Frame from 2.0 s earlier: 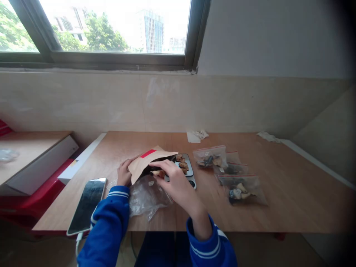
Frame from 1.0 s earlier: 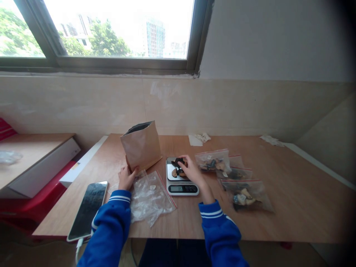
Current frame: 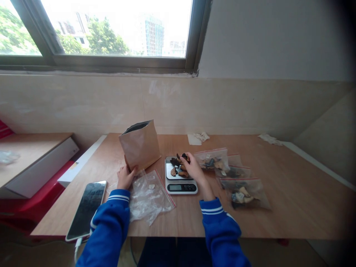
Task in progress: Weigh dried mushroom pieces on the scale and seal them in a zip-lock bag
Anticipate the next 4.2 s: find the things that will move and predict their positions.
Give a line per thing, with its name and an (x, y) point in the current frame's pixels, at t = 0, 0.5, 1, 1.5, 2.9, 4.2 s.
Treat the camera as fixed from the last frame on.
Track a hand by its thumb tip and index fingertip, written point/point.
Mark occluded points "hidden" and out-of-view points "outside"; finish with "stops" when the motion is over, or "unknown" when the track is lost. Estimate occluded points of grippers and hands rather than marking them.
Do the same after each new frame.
right hand: (181, 157)/(181, 158) (180, 158)/(179, 158) (179, 159)/(178, 159) (180, 160)/(179, 160) (189, 158)/(186, 157) (178, 160)/(180, 157)

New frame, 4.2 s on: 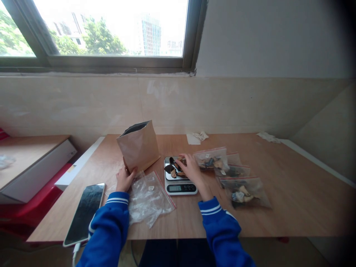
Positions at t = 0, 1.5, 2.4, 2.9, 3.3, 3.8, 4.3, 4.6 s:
brown paper pouch: (139, 147) (140, 146) (144, 158) (151, 169) (149, 167) (142, 149) (136, 146) (136, 147)
dark and tan dried mushroom piece: hidden hidden hidden hidden hidden (197, 155) (191, 171) (189, 173)
left hand: (136, 167)/(131, 164) (152, 185)/(147, 177) (137, 172)/(134, 164) (137, 172)/(136, 165) (136, 171)/(136, 165) (138, 169)/(133, 165) (130, 167)/(122, 161) (124, 169)/(115, 164)
right hand: (177, 160)/(179, 157) (197, 190)/(191, 188) (151, 152)/(149, 152) unknown

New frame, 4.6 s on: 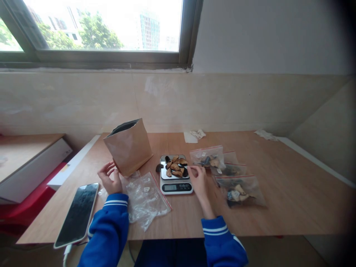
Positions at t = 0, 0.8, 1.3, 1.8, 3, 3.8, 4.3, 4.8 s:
clear zip-lock bag with red strip: (148, 198) (148, 198) (148, 198) (148, 198) (148, 200) (149, 178) (141, 167) (147, 168)
left hand: (118, 169)/(109, 164) (160, 172)/(160, 166) (162, 164)/(158, 157) (165, 169)/(163, 163) (155, 192)/(154, 180) (133, 178)/(133, 173) (129, 173)/(129, 175) (139, 173)/(138, 173)
right hand: (190, 167)/(190, 168) (203, 183)/(198, 183) (201, 183)/(197, 184) (201, 183)/(196, 184) (189, 193)/(184, 193) (166, 168)/(170, 175) (187, 170)/(185, 166) (179, 174)/(178, 166)

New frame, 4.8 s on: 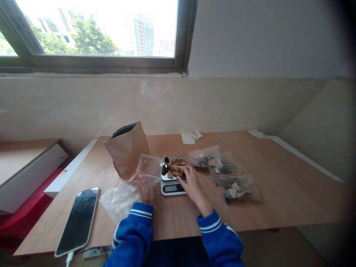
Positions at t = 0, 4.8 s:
clear zip-lock bag with red strip: (149, 170) (154, 164)
right hand: (179, 175)/(178, 167) (162, 176)/(166, 167)

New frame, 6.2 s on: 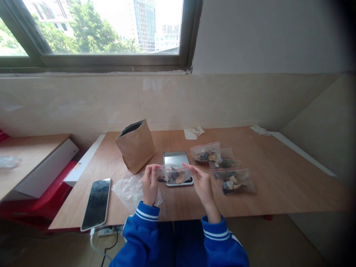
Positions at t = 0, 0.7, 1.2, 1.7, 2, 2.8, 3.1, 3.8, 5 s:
clear zip-lock bag with red strip: (174, 175) (173, 182) (173, 183) (174, 184) (173, 185) (175, 184) (174, 184) (173, 186) (173, 188)
pile of dried mushroom pieces: (174, 177) (174, 184) (174, 185) (173, 186) (172, 186) (174, 186) (174, 187) stops
left hand: (157, 169)/(162, 168) (156, 172)/(158, 174) (156, 174)/(158, 174) (157, 175)/(158, 175) (156, 177)/(157, 177) (158, 178)/(159, 178) (161, 179)/(160, 178) (159, 180)/(159, 180) (162, 182)/(161, 182)
right hand: (189, 169)/(182, 165) (188, 175)/(185, 174) (193, 172)/(188, 175) (191, 177)/(189, 177) (192, 177)/(188, 175) (194, 175)/(191, 176) (188, 177)/(187, 173) (188, 178)/(187, 177) (185, 180)/(184, 181)

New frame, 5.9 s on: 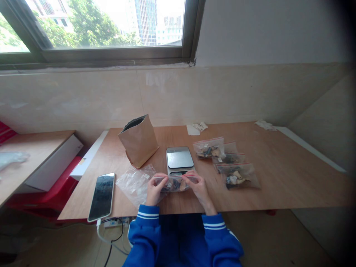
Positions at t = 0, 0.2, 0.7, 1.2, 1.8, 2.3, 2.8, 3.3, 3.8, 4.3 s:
right hand: (183, 178)/(183, 178) (184, 178)/(183, 180) (182, 179)/(180, 175) (180, 178)/(180, 180) (180, 178)/(179, 174) (181, 177)/(181, 179) (178, 181)/(176, 180) stops

